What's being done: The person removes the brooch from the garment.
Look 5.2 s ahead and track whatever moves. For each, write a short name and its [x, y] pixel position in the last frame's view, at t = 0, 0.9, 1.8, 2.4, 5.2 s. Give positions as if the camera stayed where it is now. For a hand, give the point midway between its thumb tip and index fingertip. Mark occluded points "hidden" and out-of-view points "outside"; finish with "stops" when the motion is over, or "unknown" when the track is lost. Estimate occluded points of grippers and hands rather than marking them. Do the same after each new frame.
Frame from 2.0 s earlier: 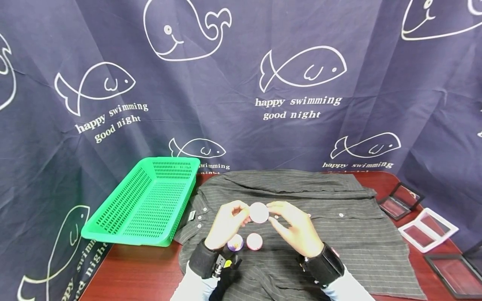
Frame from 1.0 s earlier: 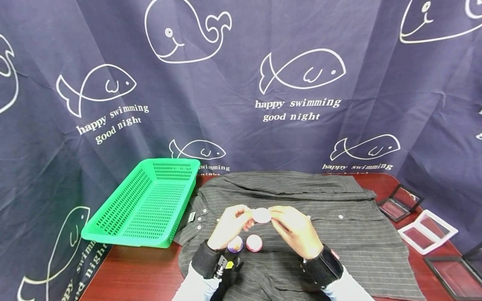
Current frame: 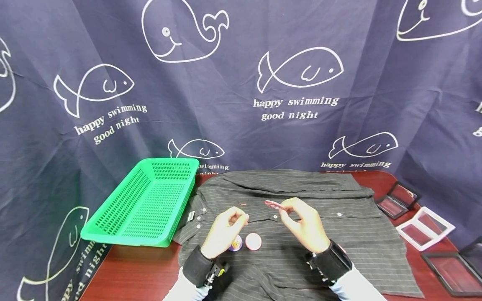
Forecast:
round red patterned badge: [274, 205] [313, 192] [353, 191] [383, 196] [391, 205]
left hand: [252, 219] [229, 220] [225, 252] unknown
right hand: [286, 210] [326, 201] [365, 199] [393, 202] [394, 192]

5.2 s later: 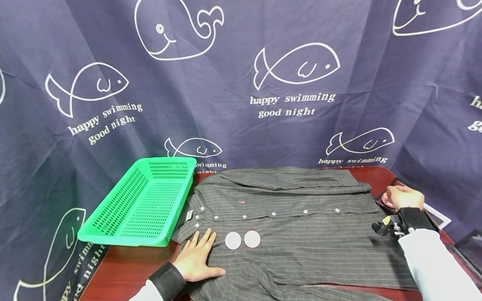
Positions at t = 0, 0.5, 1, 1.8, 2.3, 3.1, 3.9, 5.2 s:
right hand: [391, 187] [414, 175] [415, 185] [419, 192] [423, 192] [413, 191] [402, 197] [402, 200]

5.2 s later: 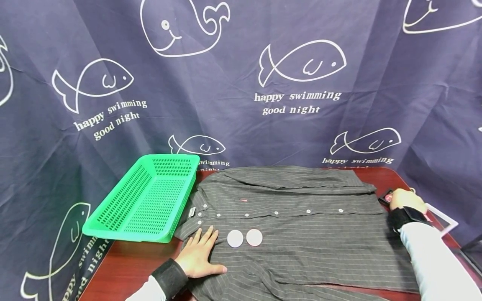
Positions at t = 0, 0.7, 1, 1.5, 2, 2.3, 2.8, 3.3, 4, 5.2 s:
right hand: [407, 202] [406, 201] [387, 194] [348, 180] [310, 184] [288, 192] [259, 213] [246, 229] [243, 239] [244, 235]

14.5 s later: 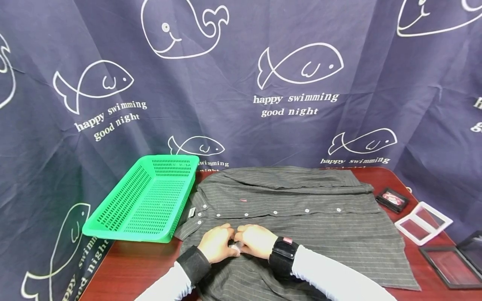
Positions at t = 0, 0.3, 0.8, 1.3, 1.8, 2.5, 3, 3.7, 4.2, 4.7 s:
round purple and yellow badge: [235, 248] [237, 246] [236, 247] [235, 247] [234, 245] [235, 241] stops
left hand: [240, 250] [240, 250] [239, 251] [240, 250] [240, 247] [239, 243] [234, 242] [234, 241] [235, 240] [238, 243]
right hand: [243, 249] [247, 247] [248, 251] [247, 249] [246, 248] [247, 244] [246, 241] stops

